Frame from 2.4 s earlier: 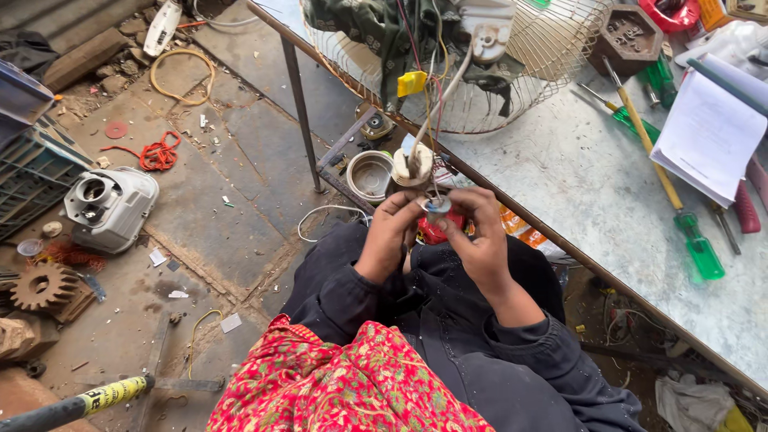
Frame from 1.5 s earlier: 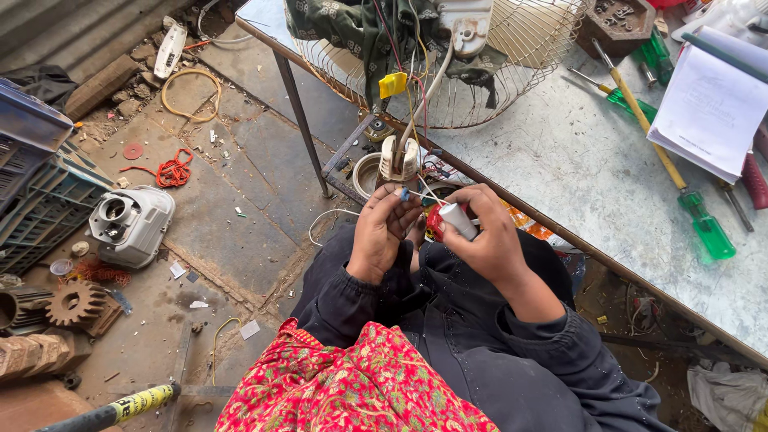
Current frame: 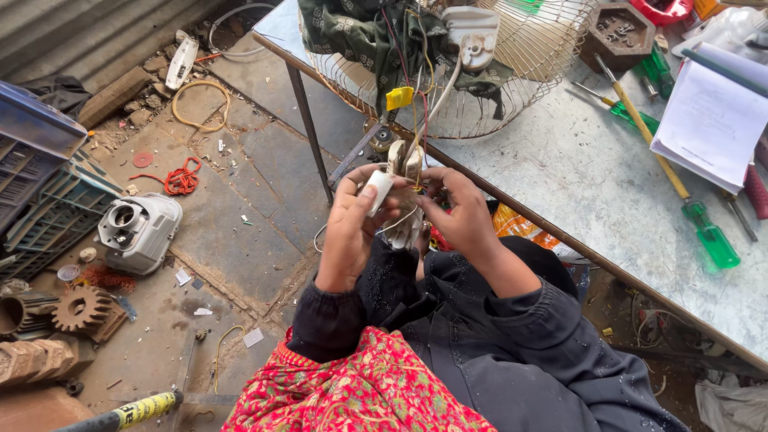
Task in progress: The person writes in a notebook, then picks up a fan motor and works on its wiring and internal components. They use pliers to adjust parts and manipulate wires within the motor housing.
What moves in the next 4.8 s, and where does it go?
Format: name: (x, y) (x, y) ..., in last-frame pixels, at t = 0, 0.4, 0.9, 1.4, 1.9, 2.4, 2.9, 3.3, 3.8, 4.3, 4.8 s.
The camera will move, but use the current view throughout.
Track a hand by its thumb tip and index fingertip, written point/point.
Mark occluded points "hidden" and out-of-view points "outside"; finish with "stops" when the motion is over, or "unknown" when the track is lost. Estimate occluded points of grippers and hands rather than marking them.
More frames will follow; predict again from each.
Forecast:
white cylindrical capacitor with wires: (378, 190) (393, 178) (417, 151) (431, 142) (431, 133) (454, 115) (493, 182) (487, 201) (452, 219) (420, 235) (451, 224)
long dirty plastic fan stand housing: (404, 214) (423, 224) (429, 228) (431, 216) (428, 212) (425, 212) (419, 238) (409, 217) stops
left hand: (373, 190)/(374, 171) (392, 188)/(382, 171) (403, 135)/(417, 141) (433, 139)/(423, 130) (409, 134)/(403, 125) (409, 150)/(404, 137) (430, 206)/(425, 189) (420, 203)/(424, 186) (415, 200)/(420, 185) (417, 203)/(423, 190) (406, 195)/(414, 186)
right hand: (419, 201)/(422, 176) (437, 212)/(424, 166) (430, 194)/(415, 143) (453, 173)/(459, 127) (432, 152)/(442, 128) (452, 137)/(460, 122) (486, 205)/(487, 172) (479, 220)/(477, 194) (461, 240)/(438, 220) (434, 203)/(434, 196) (457, 196)/(459, 195)

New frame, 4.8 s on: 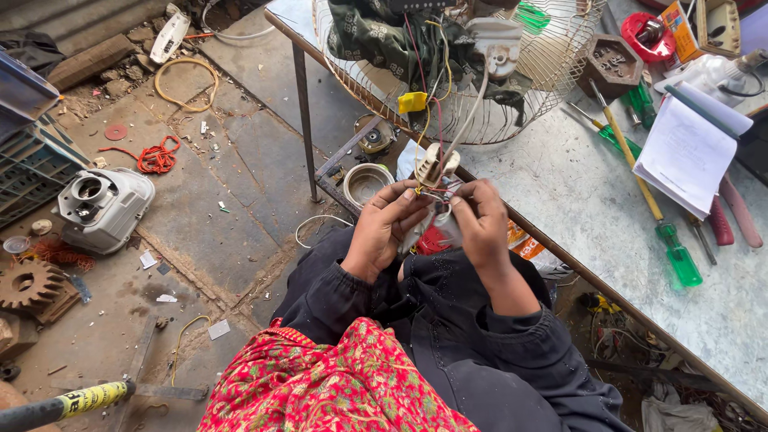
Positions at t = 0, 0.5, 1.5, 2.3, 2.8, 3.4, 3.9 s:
white cylindrical capacitor with wires: (448, 226) hidden hidden hidden hidden (425, 222) (439, 217)
left hand: (407, 193)/(415, 185) (416, 194)/(415, 184) (417, 208)/(415, 203) (417, 209)/(408, 203) (412, 196)/(402, 191) (409, 198)/(401, 195) (404, 195)/(396, 189)
right hand: (457, 199)/(459, 198) (438, 226)/(450, 208) (429, 231)/(428, 217) (417, 219)/(430, 209) (435, 211)/(444, 211) (440, 213)/(444, 214) (431, 229)/(440, 207)

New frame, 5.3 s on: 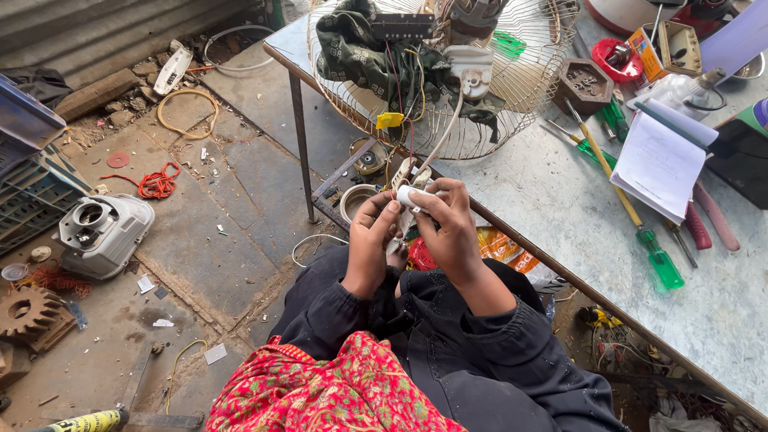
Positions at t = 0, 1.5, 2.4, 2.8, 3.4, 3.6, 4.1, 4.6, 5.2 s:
white cylindrical capacitor with wires: (410, 197) (412, 203) (414, 193) (413, 193) (408, 195) (393, 192) (407, 203) (409, 218) (413, 230)
left hand: (392, 206)/(395, 196) (388, 203)/(391, 199) (411, 215)/(397, 197) (409, 214)/(397, 197) (406, 211)/(397, 201) (389, 204)/(392, 200) (414, 214)/(403, 202) (412, 230)/(403, 216) (390, 220)/(395, 212)
right hand: (416, 213)/(411, 195) (418, 221)/(420, 189) (421, 204)/(426, 171) (419, 213)/(428, 173) (427, 197)/(426, 181) (421, 205)/(421, 188) (430, 195)/(429, 184) (422, 207)/(419, 197) (438, 215)/(438, 210)

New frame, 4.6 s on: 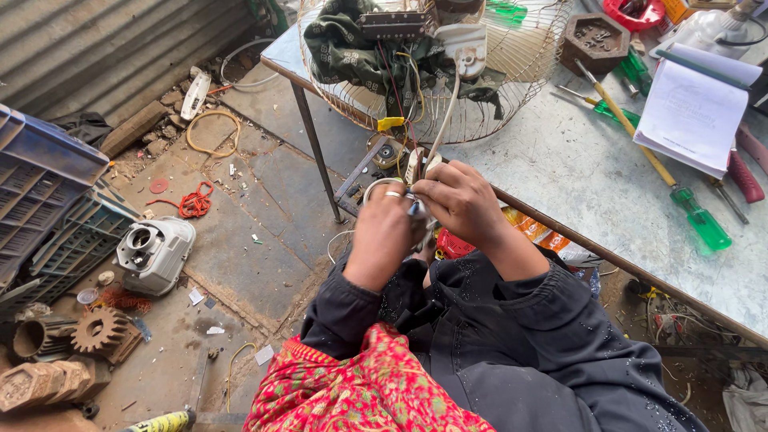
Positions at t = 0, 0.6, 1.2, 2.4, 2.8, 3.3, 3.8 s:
white cylindrical capacitor with wires: (415, 209) (425, 219) (382, 226) (388, 242) (371, 220) hidden hidden
long dirty plastic fan stand housing: (420, 210) (420, 210) (420, 210) (406, 244) (378, 289) (362, 313) (369, 291)
left hand: (420, 220)/(410, 208) (399, 213)/(405, 204) (392, 218)/(388, 211) (399, 215)/(407, 219) (384, 200)/(375, 181) (376, 185)/(370, 167) (394, 196)/(395, 174)
right hand: (425, 196)/(420, 187) (446, 201)/(446, 197) (450, 201)/(445, 188) (433, 218)/(427, 214) (417, 237)/(412, 223) (403, 259)/(403, 226) (408, 259)/(407, 230)

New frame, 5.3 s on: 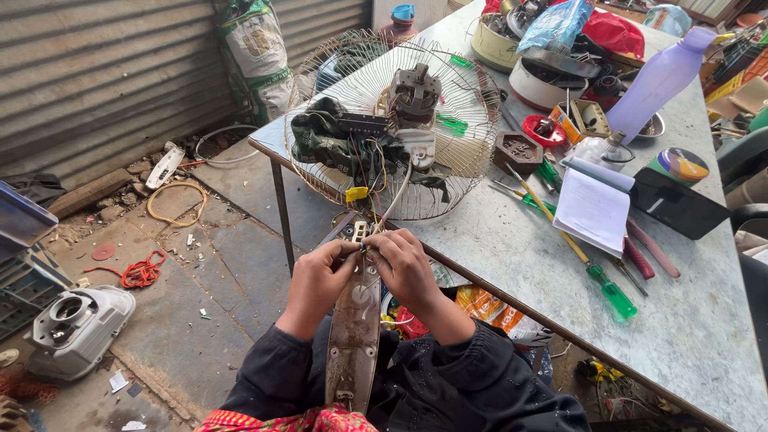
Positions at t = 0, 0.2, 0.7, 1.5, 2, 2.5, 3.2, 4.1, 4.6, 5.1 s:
left hand: (355, 256)/(358, 247) (359, 258)/(359, 242) (360, 256)/(358, 244) (364, 254)/(362, 243) (362, 255)/(360, 245) (362, 255)/(362, 243) (361, 261)/(357, 255) (362, 264)/(365, 259) (364, 264)/(362, 257) (367, 269)/(361, 266)
right hand: (373, 254)/(368, 240) (374, 254)/(370, 240) (373, 257)/(370, 245) (373, 258)/(372, 245) (374, 261)/(370, 249) (376, 255)/(375, 246) (372, 271)/(376, 261) (376, 270)/(375, 259) (374, 275)/(374, 265) (374, 279)/(375, 271)

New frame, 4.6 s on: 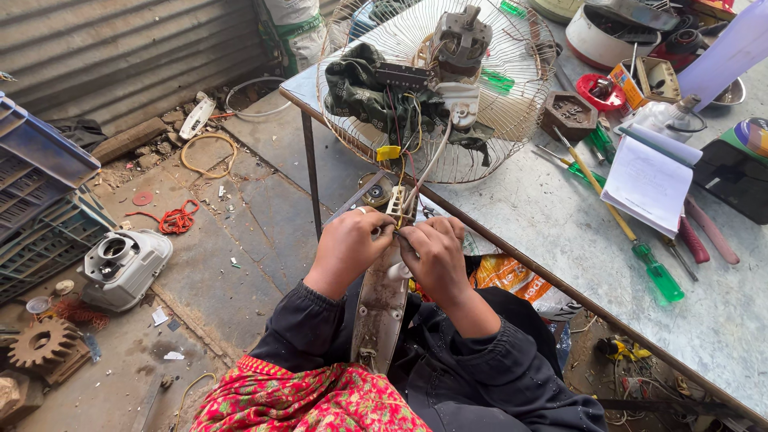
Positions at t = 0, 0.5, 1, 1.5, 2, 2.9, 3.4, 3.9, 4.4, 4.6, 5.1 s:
white cylindrical capacitor with wires: hidden hidden hidden (409, 277) (406, 282) (402, 282) (386, 281) (370, 279) (345, 272) (341, 271) (351, 275)
left hand: (391, 229)/(389, 222) (394, 234)/(387, 231) (390, 228)/(386, 222) (396, 229)/(398, 227) (398, 227)/(402, 222) (396, 226)/(395, 224) (421, 255)/(413, 218) (380, 228)/(394, 216) (360, 251)/(359, 221) (353, 265)/(347, 237) (362, 289)/(362, 257)
right hand: (401, 241)/(401, 231) (400, 245)/(402, 237) (401, 259)/(403, 253) (424, 247)/(421, 243) (418, 254)/(415, 250) (401, 240)/(402, 225) (413, 225)/(417, 223) (422, 220)/(423, 214) (416, 232)/(419, 228) (413, 236)/(417, 231) (398, 271)/(399, 259)

